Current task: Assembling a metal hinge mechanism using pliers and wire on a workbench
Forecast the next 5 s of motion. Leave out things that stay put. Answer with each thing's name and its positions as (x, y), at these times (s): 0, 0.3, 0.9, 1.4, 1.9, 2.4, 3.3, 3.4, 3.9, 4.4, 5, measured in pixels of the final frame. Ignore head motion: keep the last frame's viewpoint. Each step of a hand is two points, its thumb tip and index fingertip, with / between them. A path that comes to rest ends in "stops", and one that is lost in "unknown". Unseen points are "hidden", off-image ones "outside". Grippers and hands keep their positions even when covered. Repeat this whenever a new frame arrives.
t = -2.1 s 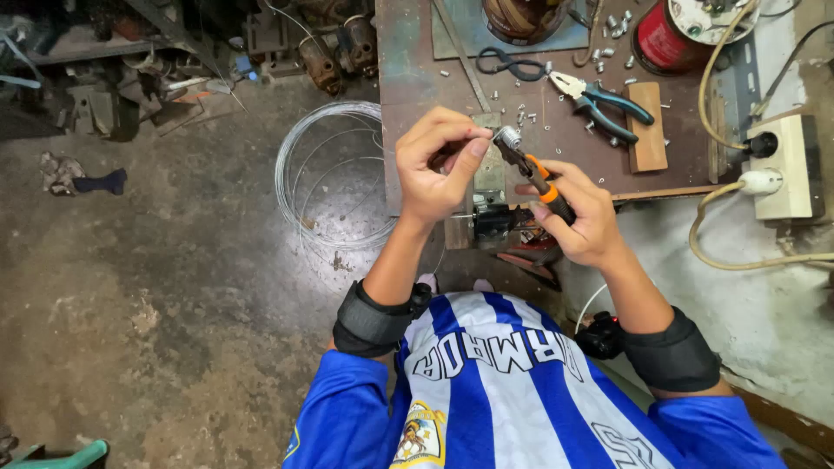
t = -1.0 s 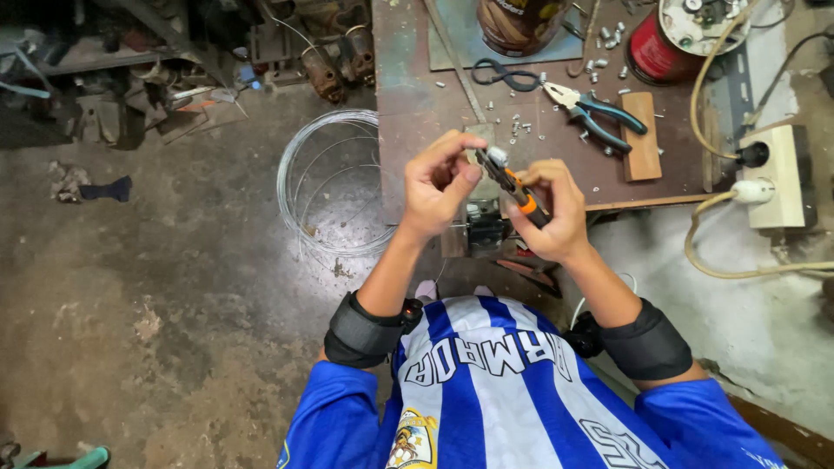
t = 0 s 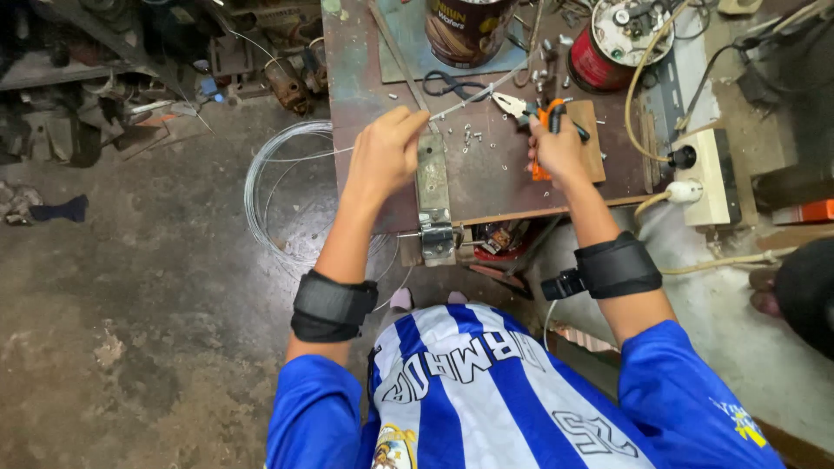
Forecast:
orange-handled cutting pliers: (546, 124) (536, 133) (513, 143) (515, 162) (527, 165) (501, 143) stops
length of thin steel wire: (431, 120) (399, 159) (396, 211) (421, 244) (430, 255) (418, 247) (416, 222) (413, 227) (399, 230) (382, 216) (389, 225)
metal crank handle of the winding jig: (469, 242) (469, 242) (469, 242) (469, 242) hidden hidden hidden hidden (451, 225) (435, 202) (450, 193)
left hand: (415, 132)/(426, 114) (387, 168)/(394, 158) (385, 215)/(391, 208) (408, 247)/(413, 241) (418, 262)/(420, 265) (404, 257)/(395, 266) (406, 250)/(409, 223) (404, 240)/(416, 221) (395, 227)/(400, 218) (382, 213)/(380, 200) (385, 226)/(389, 216)
right hand: (532, 120)/(538, 125) (538, 111)/(516, 130) (503, 165)/(528, 137) (504, 181)/(534, 145) (518, 182)/(539, 151) (471, 230)/(463, 205) (430, 210)/(429, 235) (418, 234)/(418, 242) (431, 252)/(444, 243) (433, 212)/(426, 204) (458, 210)/(446, 190)

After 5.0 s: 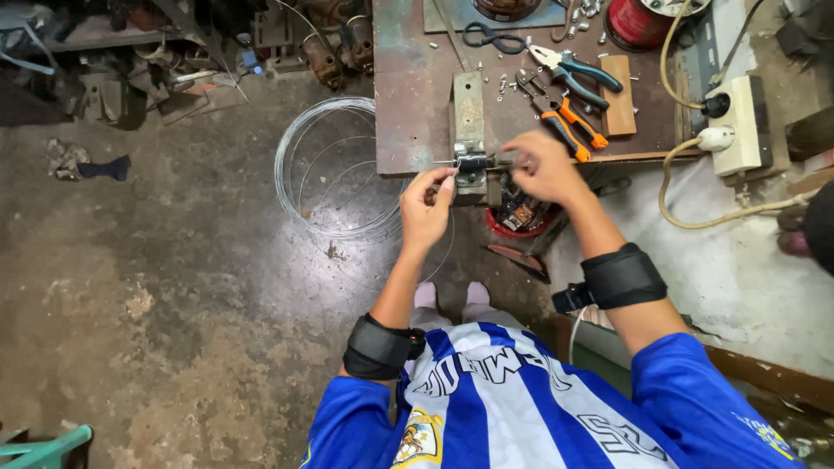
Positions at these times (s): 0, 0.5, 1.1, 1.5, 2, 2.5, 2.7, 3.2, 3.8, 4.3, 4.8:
blue-handled combination pliers: (567, 72) (567, 72) (581, 59) (594, 88) (559, 131) (551, 133) (549, 134) (544, 137) (531, 146) (526, 148) (528, 166)
length of thin steel wire: (453, 180) (485, 151) (502, 140) (493, 130) (502, 104) (498, 110) (494, 109) (489, 115) (481, 117) (486, 115) (486, 144)
metal crank handle of the winding jig: (503, 162) (508, 183) (508, 183) (508, 183) (508, 183) (508, 183) (508, 183) (508, 183) (508, 183) (508, 183) hidden
left hand: (449, 180)/(453, 172) (481, 154)/(483, 148) (497, 144)/(499, 138) (494, 136)/(498, 131) (498, 110)/(503, 97) (498, 117)/(499, 109) (494, 116)/(494, 112) (487, 121)/(486, 118) (478, 127)/(477, 120) (481, 127)/(481, 119) (470, 153)/(479, 146)
right hand: (518, 172)/(507, 151) (584, 103)/(601, 85) (588, 87)/(606, 72) (589, 117)/(586, 131) (563, 164)/(574, 152) (556, 171)/(567, 156) (555, 172)/(567, 161) (548, 178)/(568, 169) (535, 184)/(561, 190) (537, 185)/(552, 193) (533, 194)/(536, 183)

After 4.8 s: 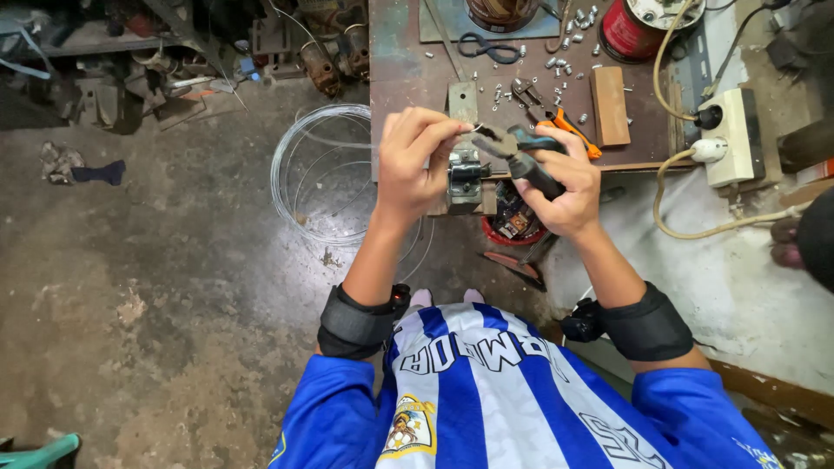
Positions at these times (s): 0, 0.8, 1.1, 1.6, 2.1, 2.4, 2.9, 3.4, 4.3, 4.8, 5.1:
blue-handled combination pliers: (516, 154) (474, 163) (478, 162) (478, 161) (478, 158) (484, 144) (502, 144) (509, 146) (552, 111) (537, 113) (539, 109)
length of thin steel wire: (472, 128) (440, 130) (441, 130) (442, 130) (449, 127) (452, 120) (472, 117) (480, 128) (439, 170) (434, 189) (285, 208)
left hand: (454, 135)/(464, 126) (430, 133)/(429, 120) (421, 142)/(435, 122) (423, 140)/(433, 122) (430, 140)/(441, 119) (434, 131)/(444, 113) (462, 127)/(467, 109) (469, 136)/(476, 118) (430, 176)/(440, 163) (433, 187)/(425, 173) (261, 189)/(271, 190)
right hand: (520, 182)/(523, 171) (472, 182)/(472, 170) (474, 183)/(473, 171) (470, 181)/(483, 182) (474, 179)/(490, 184) (488, 172)/(499, 143) (503, 166)/(511, 145) (496, 174)/(504, 133) (543, 136)/(582, 112) (541, 139)/(559, 107) (542, 143)/(553, 111)

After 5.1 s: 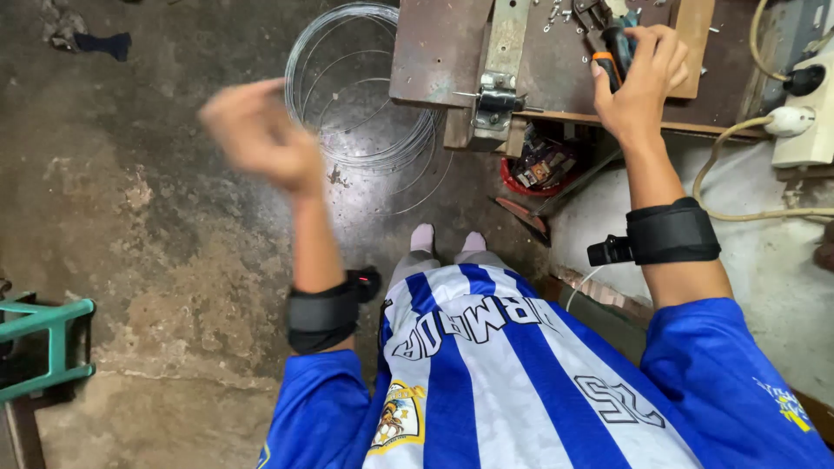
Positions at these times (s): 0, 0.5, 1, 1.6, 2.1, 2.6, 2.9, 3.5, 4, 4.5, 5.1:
blue-handled combination pliers: (623, 34) (637, 21) stops
length of thin steel wire: (289, 120) (131, 232) (429, 151) (468, 172) (470, 178) (467, 178) (480, 134) (486, 128) (483, 124) stops
metal crank handle of the winding jig: (528, 109) (528, 109) (528, 109) (547, 103) (542, 85) (548, 70) (547, 70) (545, 76) (549, 67) (546, 76) (543, 74)
left hand: (261, 93)/(274, 96) (87, 300)/(77, 284) (430, 84)/(441, 64) (483, 121)/(473, 98) (488, 128)/(489, 108) (488, 129)/(489, 108) (484, 128)/(485, 108) (483, 129)/(481, 102) (486, 129)/(485, 107) stops
right hand: (605, 78)/(631, 37) (586, 93)/(603, 60) (555, 105)/(564, 86) (545, 136)/(545, 121) (545, 99)/(545, 92) (560, 76)/(557, 73) (557, 76)/(556, 74) (556, 85)/(552, 81) (560, 71)/(560, 69) (556, 77)/(552, 73) (557, 74)/(554, 74)

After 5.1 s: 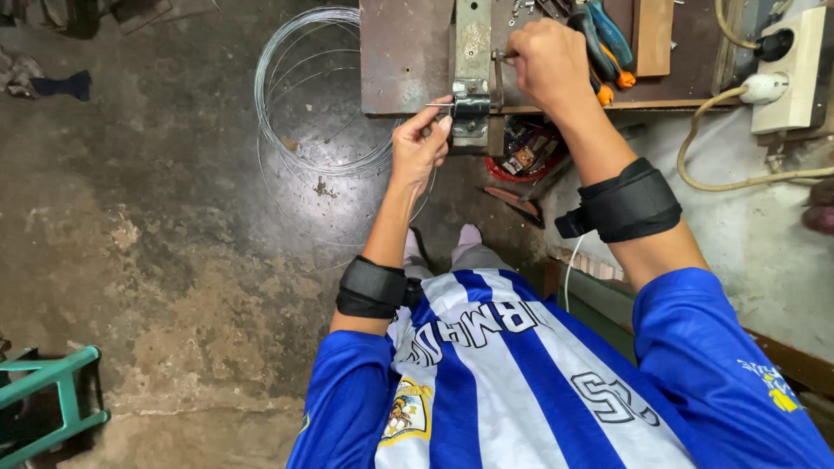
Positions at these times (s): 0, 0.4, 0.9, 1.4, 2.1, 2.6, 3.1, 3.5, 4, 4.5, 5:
length of thin steel wire: (448, 117) (446, 119) (444, 118) (438, 122) (436, 119) (430, 114) (429, 112) (425, 98) (426, 88) (426, 93) (424, 95)
metal crank handle of the winding jig: (499, 76) (495, 84) (494, 144) (498, 138) (493, 72) (481, 140) (485, 67) (479, 131) (488, 45) (479, 110) (485, 136)
left hand: (450, 122)/(450, 100) (448, 123)/(449, 103) (447, 122)/(449, 108) (439, 123)/(441, 112) (438, 119)/(439, 109) (432, 114)/(435, 110) (429, 110)/(434, 114) (427, 100)/(433, 104) (428, 84)/(434, 87) stops
right hand: (521, 55)/(517, 56) (513, 71)/(509, 66) (500, 176)/(507, 165) (520, 157)/(523, 144) (518, 50)/(515, 40) (494, 172)/(491, 158) (513, 42)/(506, 37) (500, 166)/(491, 156) (527, 17)/(517, 16) (499, 126)/(489, 118) (510, 160)/(507, 147)

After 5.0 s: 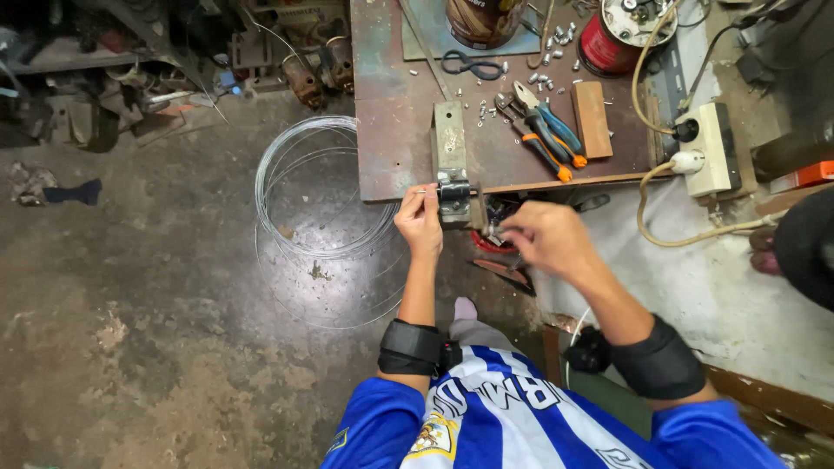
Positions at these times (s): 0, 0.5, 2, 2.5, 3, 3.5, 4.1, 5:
metal crank handle of the winding jig: (486, 219) (479, 176) (484, 168) (483, 220) (485, 162) (490, 210) (488, 194) (491, 215)
right hand: (509, 237)/(505, 226) (486, 163)/(490, 160) (504, 149)/(511, 145) (507, 249)/(509, 243) (500, 146)/(494, 142) (520, 229)/(510, 218) (501, 202)/(499, 199) (517, 234)/(510, 231)

